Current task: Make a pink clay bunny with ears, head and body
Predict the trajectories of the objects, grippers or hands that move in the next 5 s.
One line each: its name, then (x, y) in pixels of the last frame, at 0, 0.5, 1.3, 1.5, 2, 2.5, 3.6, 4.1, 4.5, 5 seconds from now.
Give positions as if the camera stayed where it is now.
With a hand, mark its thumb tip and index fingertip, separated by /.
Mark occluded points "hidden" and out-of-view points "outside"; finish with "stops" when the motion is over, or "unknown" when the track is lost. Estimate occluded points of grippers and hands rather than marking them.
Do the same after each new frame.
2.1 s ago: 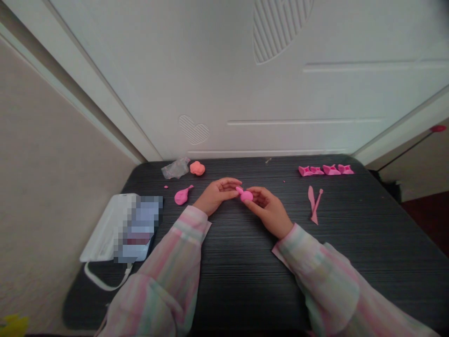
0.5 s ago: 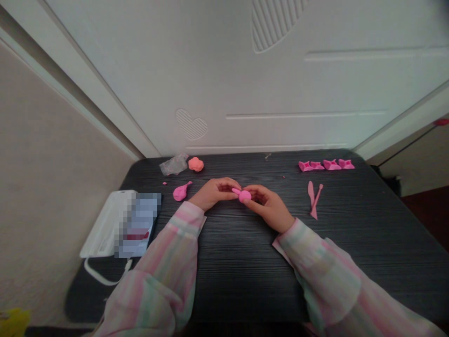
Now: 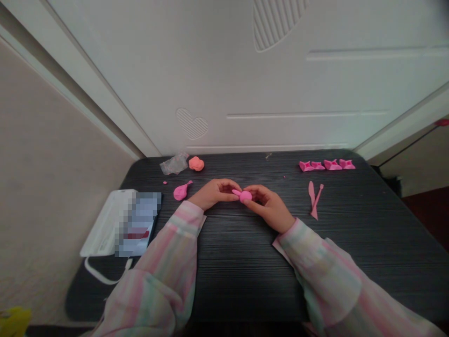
pink clay bunny ear: (236, 192) (232, 187) (236, 191) (236, 191) (237, 191) (236, 190) (242, 179) (235, 189) (233, 194) (240, 191)
large pink clay lump: (180, 192) (180, 192) (180, 192) (180, 192) (180, 192) (180, 192) (180, 192) (180, 192) (182, 189) (209, 188)
left hand: (240, 199)/(241, 193) (239, 194)/(237, 190) (240, 198)/(240, 193) (240, 199)/(241, 194) (240, 194)/(242, 192) (239, 195)/(239, 191) (242, 190)/(242, 191) (204, 158)/(203, 153) (188, 193)/(182, 187) (216, 193)/(211, 185)

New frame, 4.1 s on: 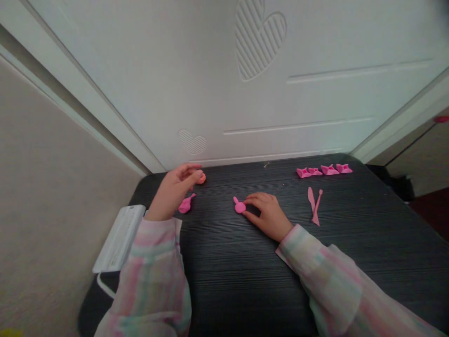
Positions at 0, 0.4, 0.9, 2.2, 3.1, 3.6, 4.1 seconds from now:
large pink clay lump: (185, 206) (185, 202) (211, 200) (234, 248) (227, 241) (224, 236) (198, 202)
small pink clay piece: hidden hidden hidden hidden (245, 236) (258, 209) (256, 213)
left hand: (204, 172)/(203, 168) (191, 205)/(186, 200) (218, 204)/(213, 197) (238, 250)/(233, 252) (242, 236)/(233, 249) (236, 230)/(237, 238) (203, 201)/(201, 199)
right hand: (244, 212)/(242, 205) (246, 212)/(240, 206) (244, 214)/(245, 209) (241, 239)/(244, 240) (241, 241)/(238, 241) (257, 208)/(254, 205) (253, 211)/(250, 214)

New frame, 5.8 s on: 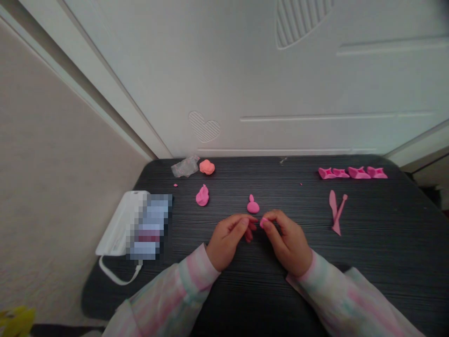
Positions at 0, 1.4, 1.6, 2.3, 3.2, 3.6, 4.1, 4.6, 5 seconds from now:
small pink clay piece: (263, 223) (250, 226) (248, 226) (253, 227) (253, 226) (253, 226) (251, 228) stops
left hand: (249, 219)/(259, 225) (254, 222)/(262, 243) (259, 230)/(253, 246) (254, 228)/(251, 225) (254, 227)/(251, 215) (254, 228)/(251, 213) (254, 232)/(252, 212) stops
right hand: (262, 222)/(260, 227) (254, 232)/(244, 223) (253, 233)/(243, 222) (252, 231)/(253, 226) (256, 230)/(248, 226) (257, 228)/(245, 221) (255, 233)/(244, 221) (253, 232)/(248, 225) (251, 234)/(249, 229)

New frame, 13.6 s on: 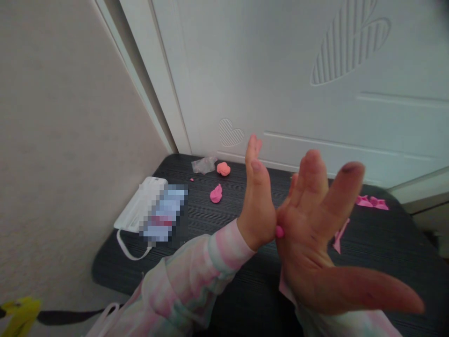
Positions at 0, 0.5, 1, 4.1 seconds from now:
small pink clay piece: (279, 231) (278, 232) (277, 234) (272, 239)
left hand: (252, 164)/(256, 135) (252, 164)/(257, 130) (254, 166)/(259, 128) (263, 178)/(267, 128)

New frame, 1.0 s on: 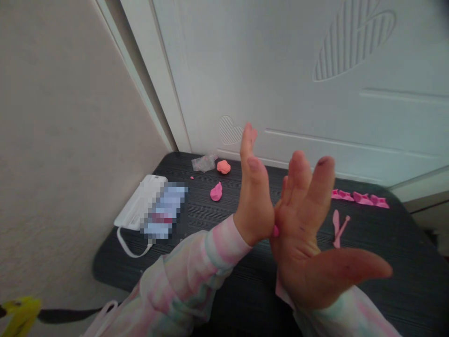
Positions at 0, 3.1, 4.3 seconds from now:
left hand: (253, 163)/(259, 125) (262, 175)/(266, 124) (275, 178)/(277, 126)
right hand: (401, 242)/(325, 154) (397, 243)/(319, 158) (391, 224)/(318, 154)

